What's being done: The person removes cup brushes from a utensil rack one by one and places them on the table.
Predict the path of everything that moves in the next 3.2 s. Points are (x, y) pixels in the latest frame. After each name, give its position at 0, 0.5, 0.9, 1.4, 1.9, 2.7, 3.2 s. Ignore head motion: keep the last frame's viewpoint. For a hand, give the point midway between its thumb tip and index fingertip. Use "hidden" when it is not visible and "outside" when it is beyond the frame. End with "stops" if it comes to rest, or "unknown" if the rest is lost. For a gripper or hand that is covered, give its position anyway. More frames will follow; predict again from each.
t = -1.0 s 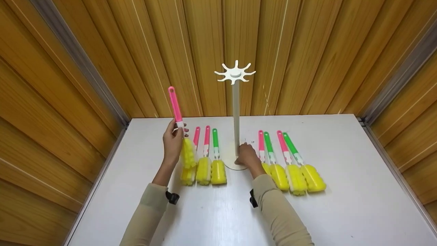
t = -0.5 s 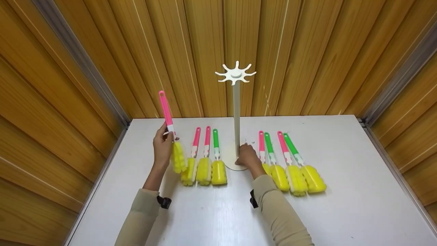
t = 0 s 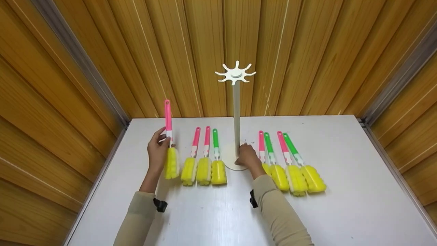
pink-handled cup brush with yellow sponge: (170, 140) (173, 146) (177, 148) (182, 152) (182, 154) (182, 154) hidden
left hand: (171, 134) (176, 140) (181, 142) (186, 145) (185, 148) (187, 149) unknown

